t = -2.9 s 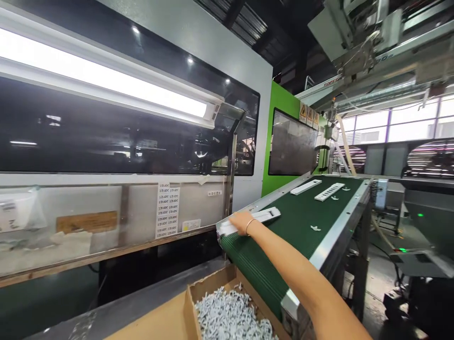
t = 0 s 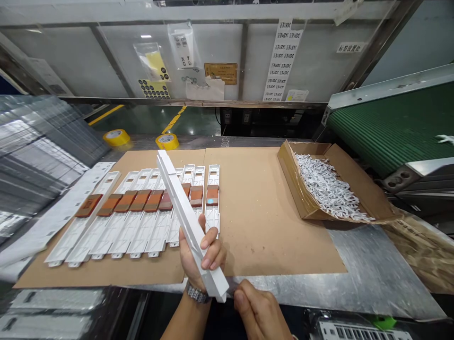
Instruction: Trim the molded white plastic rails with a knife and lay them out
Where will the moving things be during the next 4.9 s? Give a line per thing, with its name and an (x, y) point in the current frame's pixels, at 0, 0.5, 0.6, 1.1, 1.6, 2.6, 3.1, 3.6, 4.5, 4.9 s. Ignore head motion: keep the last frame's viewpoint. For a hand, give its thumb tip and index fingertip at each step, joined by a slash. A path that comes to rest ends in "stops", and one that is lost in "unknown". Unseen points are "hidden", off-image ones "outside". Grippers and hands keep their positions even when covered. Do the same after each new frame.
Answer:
long white plastic rail: (192, 225) (194, 226) (193, 226) (196, 223) (170, 224) (175, 225) (219, 236) (209, 229) (213, 217) (214, 217)
small metal trimming knife: (232, 294) (232, 297) (232, 297) (227, 310) (263, 274) (255, 267) (301, 266) (308, 261) (248, 280) (246, 280)
left hand: (187, 227)/(202, 217) (189, 229)/(204, 218) (189, 229)/(204, 218) (191, 226)/(206, 215) (213, 233)/(211, 223) (219, 237)/(209, 230) (210, 258)/(219, 255) (165, 248)/(196, 223) (225, 227)/(207, 212) (227, 229)/(209, 212)
right hand: (236, 290)/(242, 310) (235, 293)/(244, 314) (235, 294)/(244, 315) (229, 306)/(242, 326) (268, 285)/(258, 265) (261, 282)/(257, 260) (290, 258)/(293, 239) (289, 262)/(277, 255) (253, 283)/(254, 302) (250, 282)/(255, 304)

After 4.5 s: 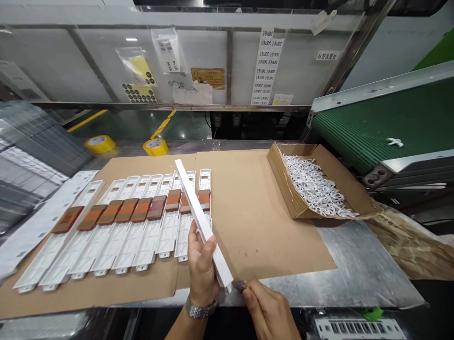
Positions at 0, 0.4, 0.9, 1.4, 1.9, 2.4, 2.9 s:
long white plastic rail: (203, 224) (205, 224) (207, 224) (197, 231) (171, 226) (162, 228) (158, 229)
small metal trimming knife: (240, 286) (239, 286) (239, 288) (261, 290) (255, 270) (249, 268) (248, 268)
left hand: (215, 233)/(198, 218) (218, 235)/(200, 218) (219, 234)/(202, 218) (204, 227)/(200, 216) (209, 236)/(187, 224) (217, 240)/(188, 232) (219, 241)/(180, 232)
right hand: (245, 289)/(247, 308) (243, 288)/(248, 310) (242, 291)/(248, 313) (263, 293)/(248, 297) (260, 283)/(253, 264) (255, 282)/(250, 264) (255, 282)/(249, 265)

